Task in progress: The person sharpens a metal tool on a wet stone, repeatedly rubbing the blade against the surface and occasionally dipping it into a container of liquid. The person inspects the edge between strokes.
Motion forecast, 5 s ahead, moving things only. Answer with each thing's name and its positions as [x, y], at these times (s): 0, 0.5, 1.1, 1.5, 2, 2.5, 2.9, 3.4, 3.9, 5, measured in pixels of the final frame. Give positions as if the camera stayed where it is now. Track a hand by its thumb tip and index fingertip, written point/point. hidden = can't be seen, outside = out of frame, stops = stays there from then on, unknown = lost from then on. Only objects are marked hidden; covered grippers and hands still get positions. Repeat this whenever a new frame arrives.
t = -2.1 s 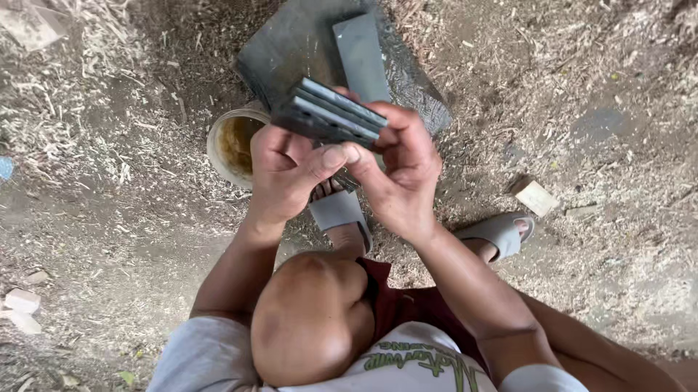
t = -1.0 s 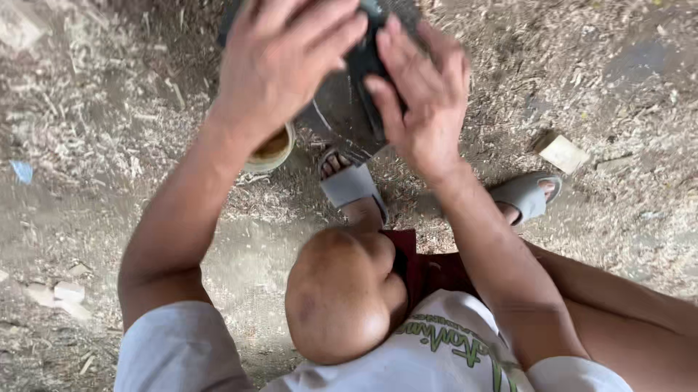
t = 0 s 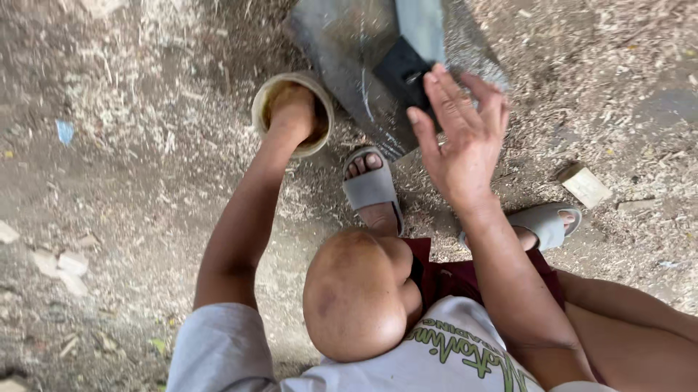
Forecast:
black sharpening jig with planer blades: [406, 74] [401, 73] [424, 30] [419, 5] outside [421, 62] [397, 10] [425, 62] [428, 105] [414, 32]
left hand: [300, 114]/[298, 97] [407, 136]/[417, 116] [385, 64]/[404, 31] [387, 41]/[412, 1] [395, 32]/outside [388, 71]/[408, 53] [376, 45]/[387, 1] [404, 80]/[417, 47] [405, 108]/[419, 73] [393, 68]/[403, 32]
right hand: [419, 111]/[435, 79] [421, 121]/[431, 82] [422, 74]/[442, 33] [425, 62]/[442, 24] [430, 59]/[444, 22] [417, 88]/[434, 46] [406, 59]/[419, 12] [427, 88]/[438, 50] [430, 114]/[438, 78] [425, 67]/[428, 32]

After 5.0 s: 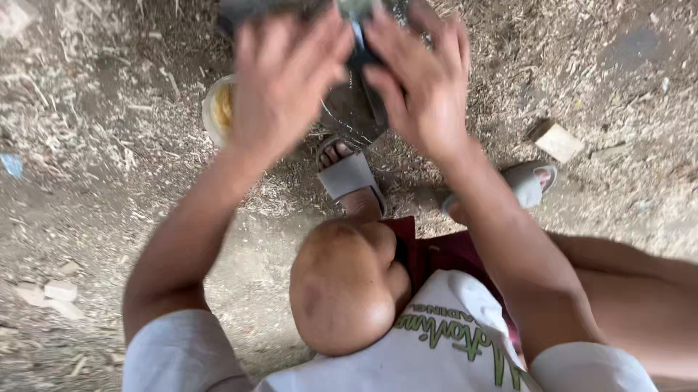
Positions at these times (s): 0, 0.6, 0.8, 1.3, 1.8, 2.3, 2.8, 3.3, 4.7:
black sharpening jig with planer blades: [359, 46] [344, 16] [386, 143] [392, 110] [378, 63] [360, 25] [351, 26] [357, 48] [373, 90]
left hand: [342, 83]/[346, 48] [335, 66]/[336, 29] [371, 153]/[374, 116] [358, 120]/[377, 97] [357, 96]/[365, 63] [343, 75]/[345, 42] [337, 75]/[337, 33] [338, 89]/[337, 54] [367, 107]/[372, 78]
right hand: [376, 82]/[373, 45] [370, 67]/[371, 22] [386, 146]/[393, 109] [389, 130]/[397, 97] [386, 100]/[391, 62] [368, 73]/[376, 29] [370, 74]/[374, 29] [371, 87]/[370, 43] [381, 113]/[380, 73]

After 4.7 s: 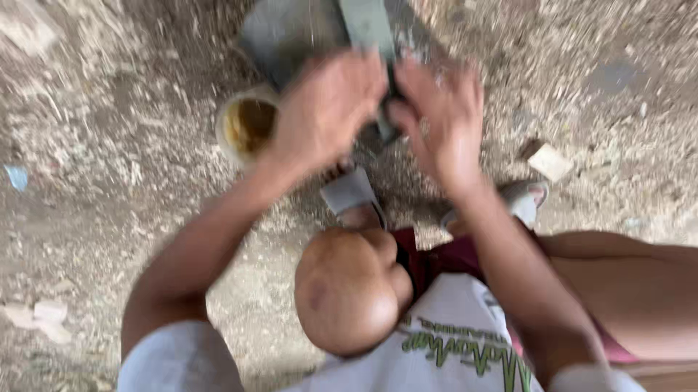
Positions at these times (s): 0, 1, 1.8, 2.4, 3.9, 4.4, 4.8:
black sharpening jig with planer blades: [390, 85] [394, 155] [389, 96] [403, 142] outside outside [364, 7]
left hand: [382, 101]/[392, 72] [383, 161]/[385, 130] [378, 115]/[384, 89] [380, 139]/[389, 114] [355, 70]/[370, 45] [345, 45]/outside [348, 60]/[351, 18]
right hand: [394, 108]/[399, 69] [391, 159]/[398, 125] [393, 120]/[399, 87] [397, 143]/[403, 112] [378, 38]/outside [387, 60]/[394, 21] [374, 62]/[384, 21]

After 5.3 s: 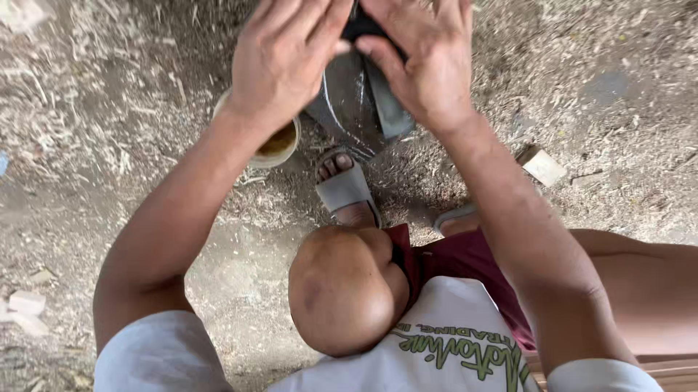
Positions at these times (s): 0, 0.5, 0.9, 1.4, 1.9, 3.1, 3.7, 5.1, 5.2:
black sharpening jig with planer blades: [361, 22] [360, 31] [373, 12] [393, 33] [399, 94] [407, 27] [412, 90] [386, 142] [390, 137]
left hand: [352, 68]/[345, 25] [348, 69]/[349, 26] [365, 48]/[359, 1] [383, 68]/[390, 36] [385, 109]/[396, 80] [392, 74]/[400, 32] [394, 112]/[410, 85] [362, 148]/[377, 118] [373, 143]/[382, 114]
right hand: [369, 63]/[377, 19] [374, 71]/[375, 26] [387, 60]/[393, 13] [401, 77]/[411, 40] [395, 113]/[406, 81] [414, 73]/[428, 36] [409, 114]/[417, 83] [380, 149]/[387, 112] [379, 143]/[389, 104]

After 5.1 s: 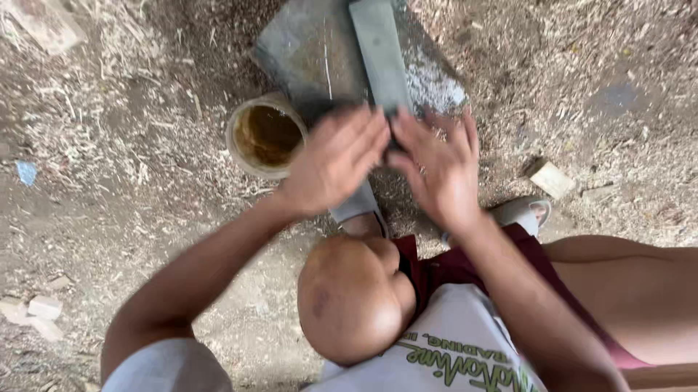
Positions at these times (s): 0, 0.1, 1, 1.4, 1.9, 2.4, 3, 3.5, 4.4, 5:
black sharpening jig with planer blades: [390, 137] [394, 131] [399, 119] [392, 90] outside outside outside outside outside outside
left hand: [366, 143]/[381, 113] [378, 139]/[387, 109] [374, 133]/[386, 106] [368, 78]/[379, 44] outside [557, 7]/outside outside outside outside outside
right hand: [385, 144]/[392, 107] [384, 137]/[393, 98] [385, 118]/[392, 79] [377, 82]/[388, 32] [487, 1]/outside [518, 10]/outside outside outside outside outside

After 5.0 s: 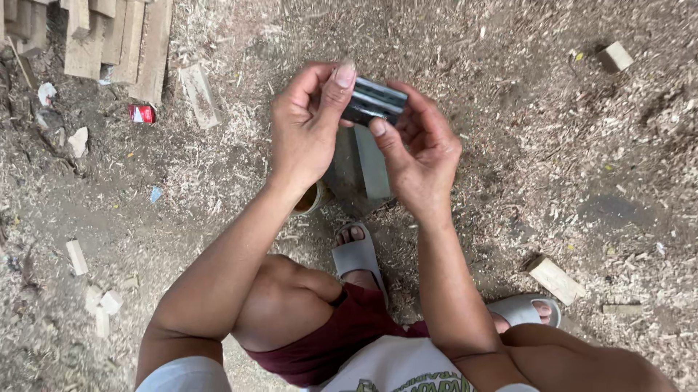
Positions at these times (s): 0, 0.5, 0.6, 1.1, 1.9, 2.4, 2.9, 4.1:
black sharpening jig with planer blades: [371, 102] [340, 114] [344, 114] [355, 116] [357, 128] [364, 129] [368, 124] [350, 123]
left hand: [339, 77]/[348, 81] [321, 88]/[337, 103] [330, 93]/[343, 102] [308, 97]/[336, 109] [364, 142]/[351, 110] [384, 136]/[375, 111] [374, 125]/[363, 96] [327, 107]/[355, 96]
right hand: [374, 122]/[394, 84] [344, 138]/[356, 113] [343, 133]/[354, 107] [359, 134]/[373, 109] [411, 118]/[387, 117] [399, 129]/[373, 124] [416, 120]/[383, 117] [355, 150]/[364, 119]

